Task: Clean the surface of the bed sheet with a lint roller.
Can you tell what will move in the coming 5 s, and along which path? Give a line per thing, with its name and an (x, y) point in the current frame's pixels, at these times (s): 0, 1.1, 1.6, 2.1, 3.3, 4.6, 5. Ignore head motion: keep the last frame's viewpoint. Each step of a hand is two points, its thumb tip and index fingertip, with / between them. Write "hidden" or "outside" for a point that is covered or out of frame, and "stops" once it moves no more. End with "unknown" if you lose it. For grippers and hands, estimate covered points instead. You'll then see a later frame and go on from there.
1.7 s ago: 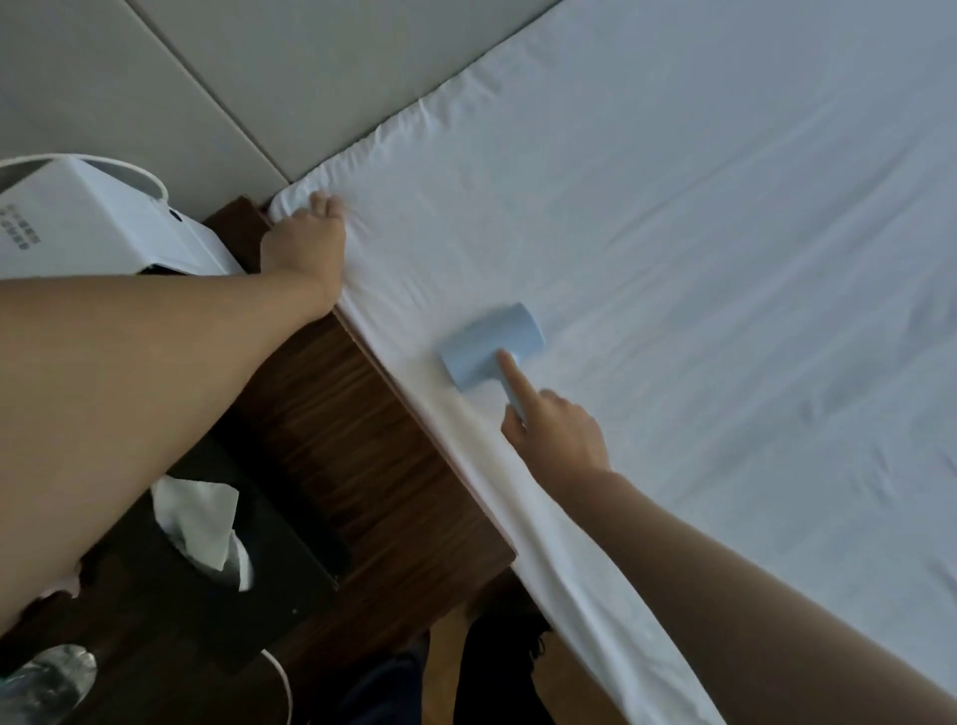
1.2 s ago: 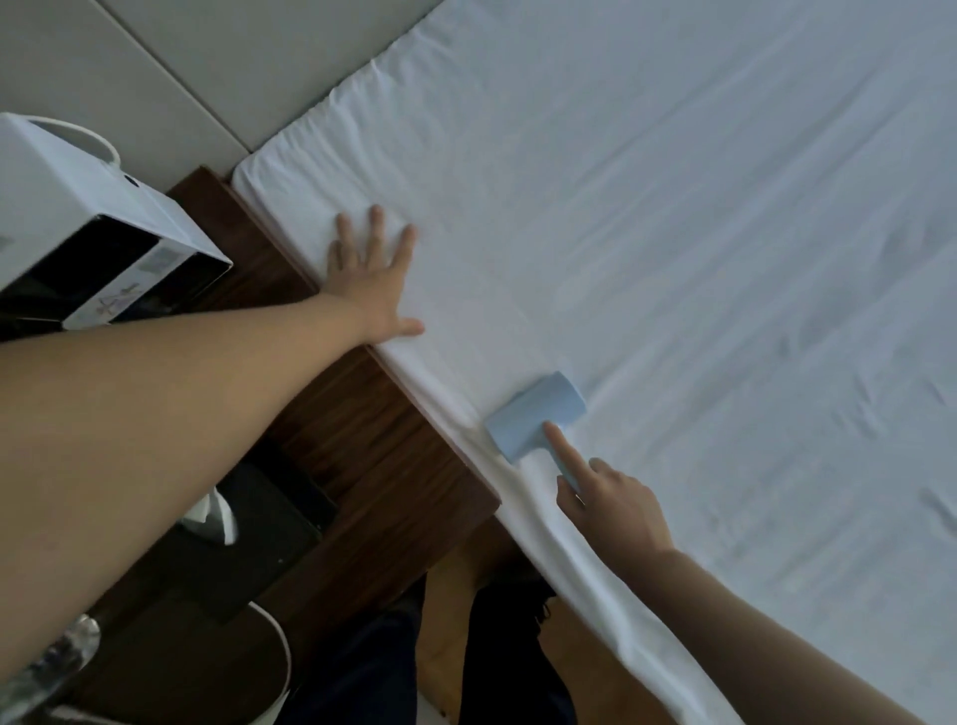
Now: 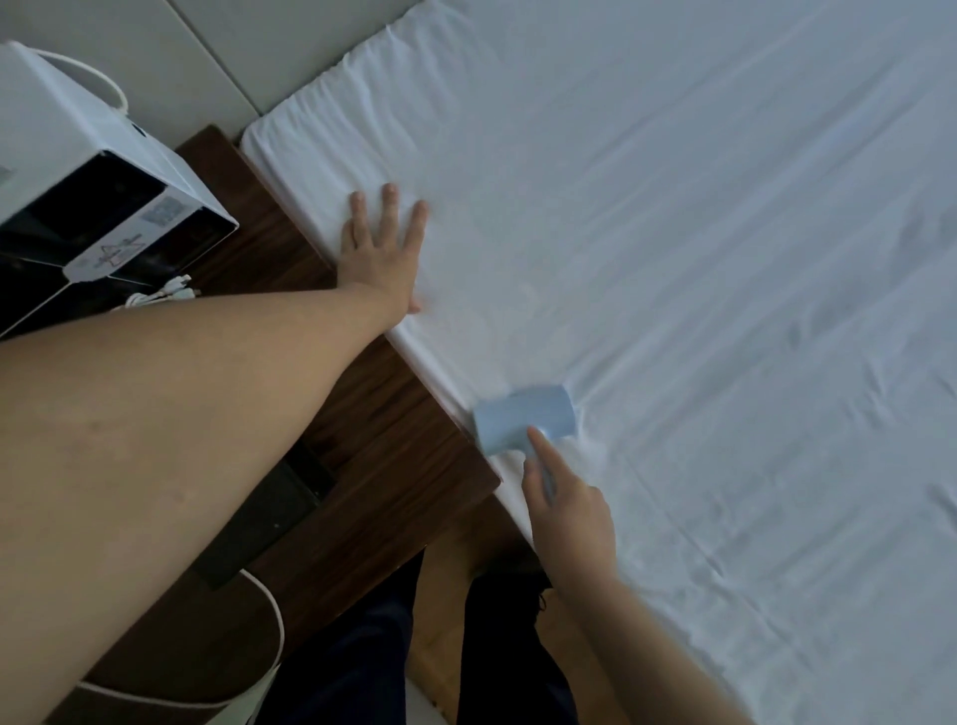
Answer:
light blue lint roller: (526, 422) (507, 357) (570, 435) (423, 274) (622, 313) (557, 416) (560, 398)
left hand: (415, 301)/(416, 200) (354, 236)/(419, 198) (385, 251)/(417, 200) (379, 236)/(419, 200) (373, 244)/(416, 200) (391, 279)/(418, 214) (394, 285)/(367, 199)
right hand: (529, 460)/(530, 423) (534, 388)/(547, 420) (599, 477)/(597, 484) (449, 280)/(469, 305) (617, 327)/(584, 351) (578, 433)/(582, 452) (578, 425)/(581, 454)

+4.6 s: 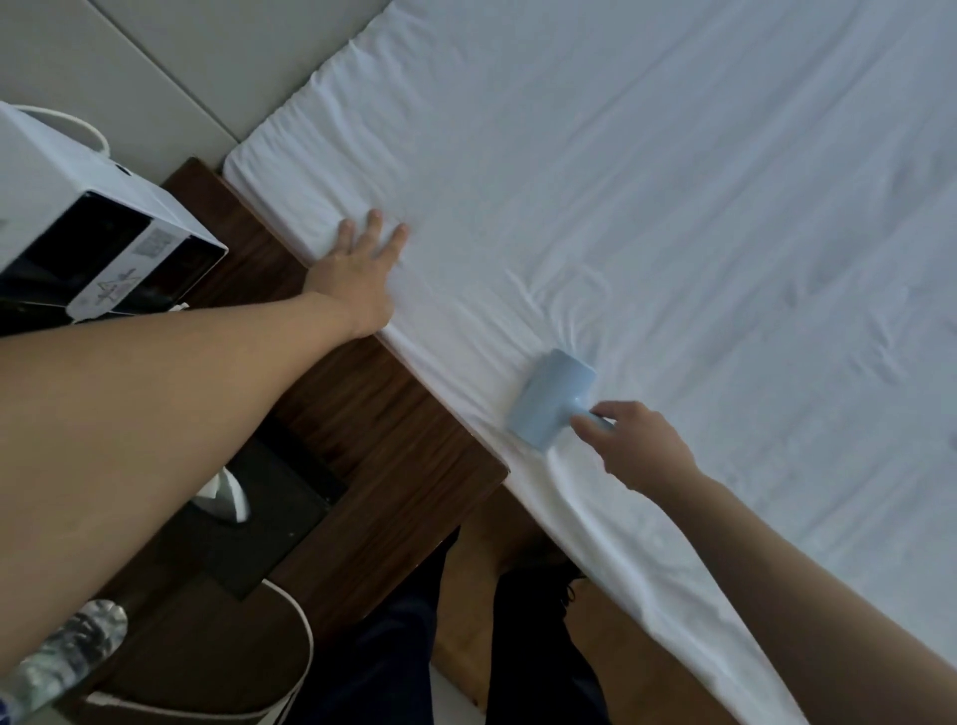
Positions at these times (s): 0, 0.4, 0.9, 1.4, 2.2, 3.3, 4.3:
light blue lint roller: (555, 402) (555, 383) (460, 289) (541, 426) (475, 169) (465, 131) (506, 343)
left hand: (380, 285)/(400, 220) (383, 291)/(348, 211) (357, 275)/(330, 215) (361, 275)/(330, 214) (344, 270)/(336, 221) stops
right hand: (578, 416)/(584, 435) (575, 407)/(582, 436) (478, 315)/(480, 345) (561, 455)/(565, 487) (486, 195)/(487, 187) (475, 146)/(477, 145) (524, 367)/(523, 347)

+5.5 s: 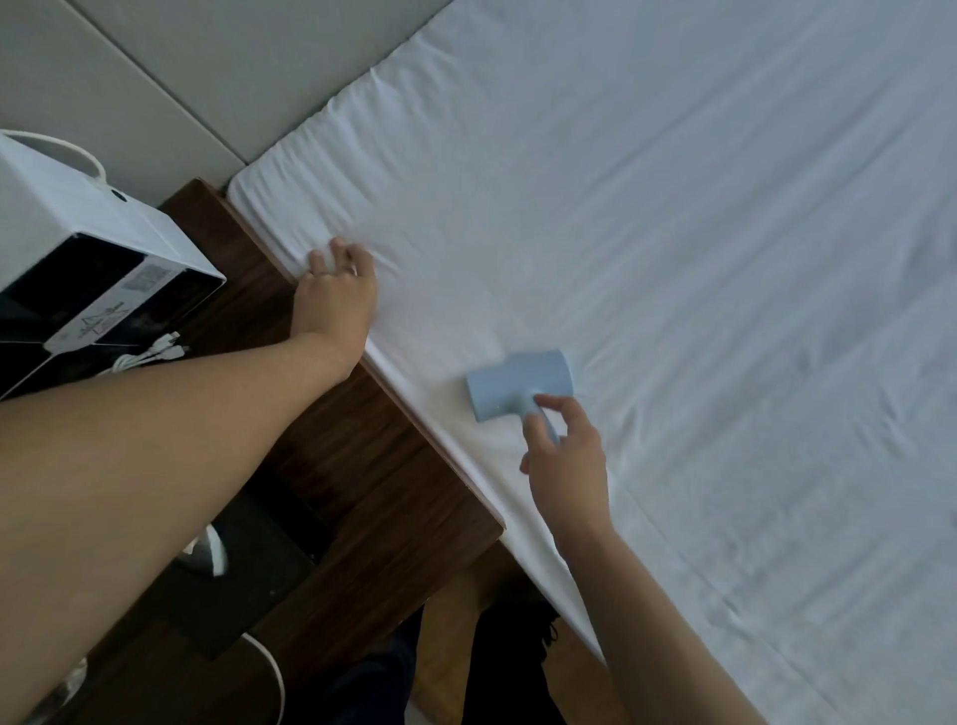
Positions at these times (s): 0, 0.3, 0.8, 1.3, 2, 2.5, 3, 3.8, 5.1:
light blue lint roller: (520, 389) (537, 448) (436, 324) (557, 456) (442, 363) (517, 358) (666, 424) (620, 359) (575, 361)
left hand: (344, 302)/(339, 251) (343, 305)/(338, 250) (347, 302)/(341, 250) (346, 305)/(340, 253) (351, 311)/(338, 252) (344, 303)/(339, 253) (343, 300)/(340, 251) (475, 358)/(414, 269) (467, 368)/(500, 258)
right hand: (538, 414)/(532, 398) (554, 480)/(548, 458) (462, 354)/(452, 333) (588, 500)/(576, 478) (468, 392)/(467, 379) (561, 366)/(548, 366) (705, 454)/(687, 455) (610, 400)/(627, 367) (579, 388)/(565, 408)

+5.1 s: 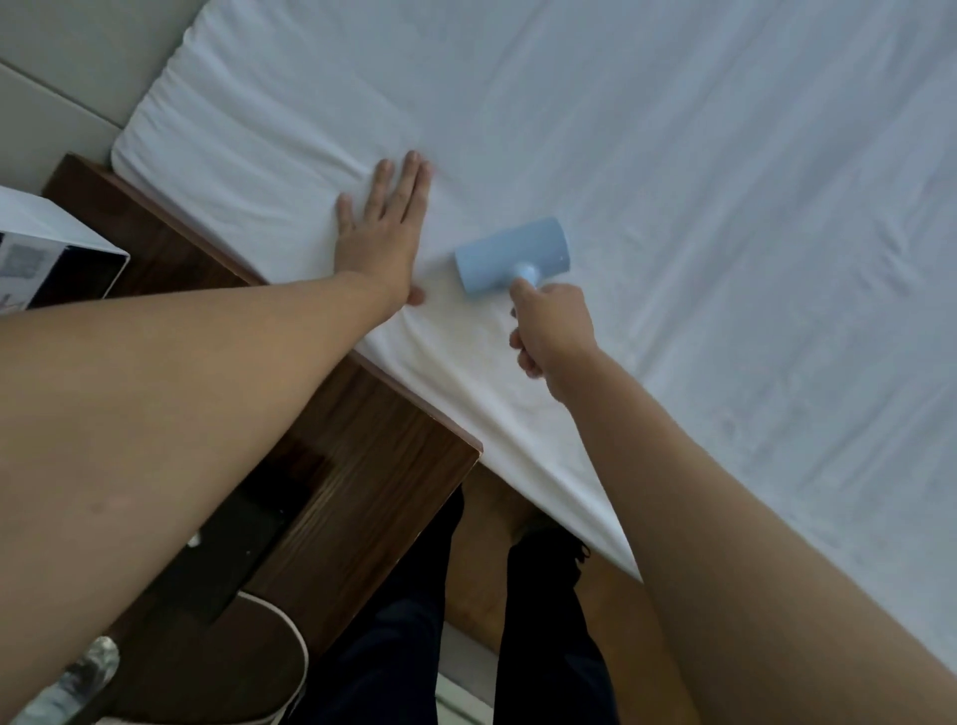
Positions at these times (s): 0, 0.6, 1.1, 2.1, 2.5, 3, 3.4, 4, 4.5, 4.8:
light blue lint roller: (514, 260) (565, 448) (463, 187) (612, 420) (468, 190) (519, 334) (556, 443) (474, 185) (567, 499) (582, 476)
left hand: (413, 299)/(414, 167) (415, 295)/(411, 167) (421, 295)/(341, 171) (424, 295)/(345, 167) (422, 292)/(342, 168) (424, 294)/(344, 170) (423, 292)/(349, 179) stops
right hand: (524, 289)/(516, 315) (571, 470)/(574, 511) (484, 194)/(496, 235) (618, 437)/(604, 480) (478, 219)/(470, 259) (528, 365)/(518, 398) (565, 474)/(553, 499) (482, 208)/(479, 236) (572, 525)/(573, 554) (586, 510)/(580, 543)

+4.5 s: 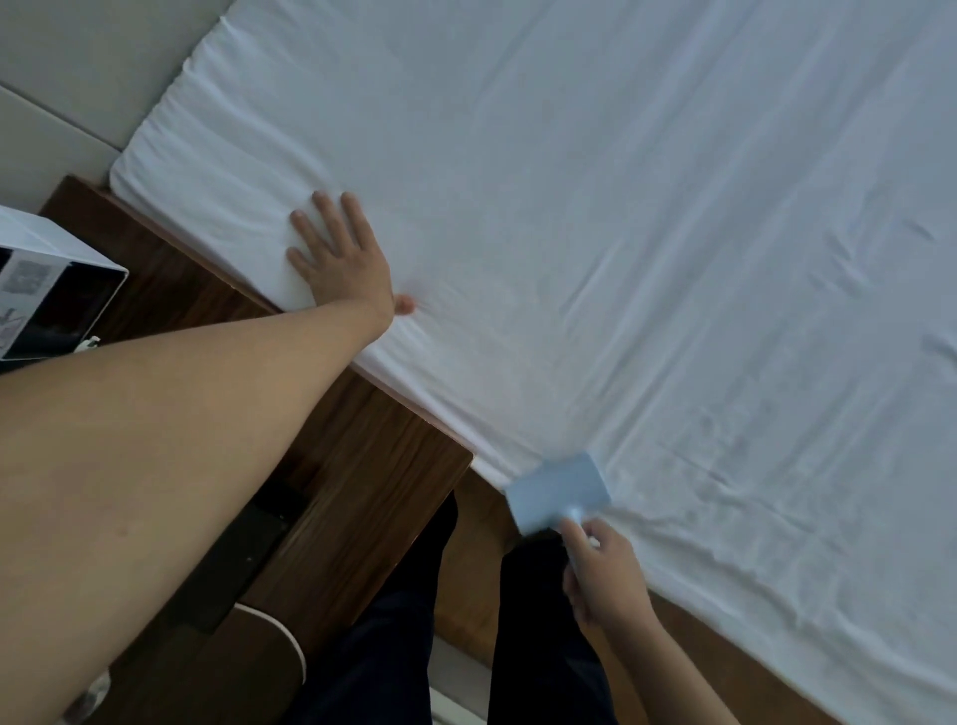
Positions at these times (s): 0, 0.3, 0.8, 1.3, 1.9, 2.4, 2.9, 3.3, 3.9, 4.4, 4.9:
light blue lint roller: (558, 496) (571, 471) (431, 111) (512, 281) (518, 288) (432, 165) (542, 314) (521, 325) (531, 380) (588, 485) (491, 272)
left hand: (415, 303)/(341, 197) (413, 302)/(341, 195) (411, 301)/(340, 198) (416, 299)/(339, 197) (413, 301)/(335, 197) (420, 299)/(319, 203) (419, 303)/(322, 202) (395, 320)/(321, 203) (393, 324)/(324, 207) (391, 323)/(325, 222) (389, 323)/(325, 225)
right hand: (563, 521)/(566, 550) (576, 503)/(572, 535) (443, 134)/(440, 153) (527, 304)/(520, 331) (527, 319)/(513, 345) (457, 181)/(466, 202) (566, 344)/(576, 376) (529, 354)/(537, 379) (542, 412)/(548, 392) (593, 521)/(595, 501) (506, 295)/(511, 286)

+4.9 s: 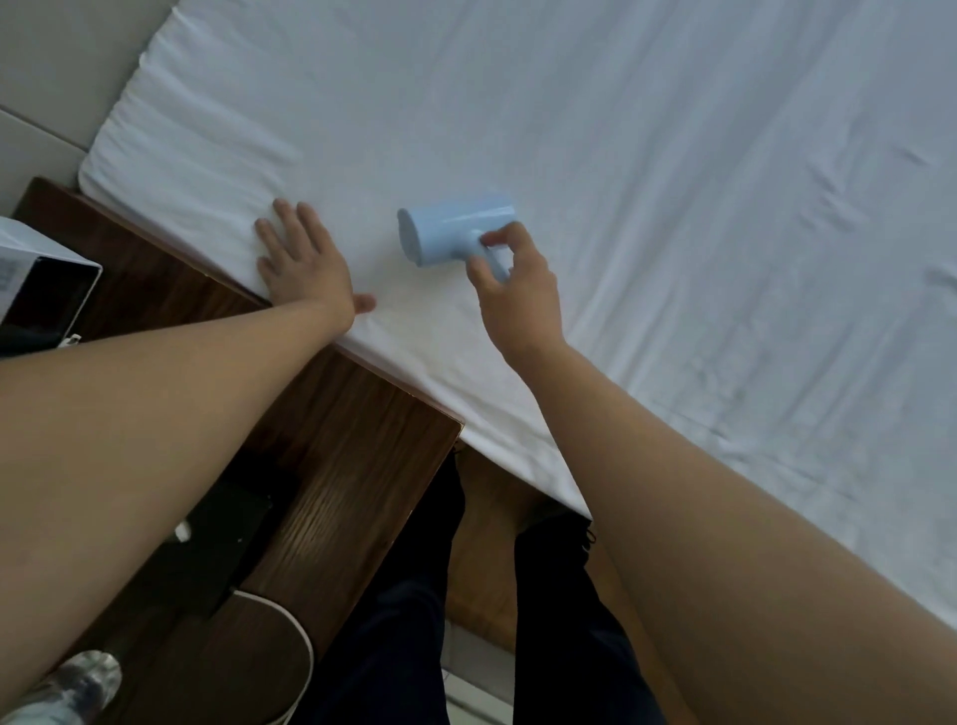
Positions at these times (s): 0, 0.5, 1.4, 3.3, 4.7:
light blue lint roller: (459, 233) (553, 453) (636, 264) outside outside
left hand: (369, 302)/(294, 206) (373, 301)/(298, 205) (415, 369)/(345, 255) (378, 270)/(321, 125) (333, 214)/(305, 58)
right hand: (477, 255)/(482, 246) (559, 495)/(566, 468) (638, 296)/(635, 313) outside outside

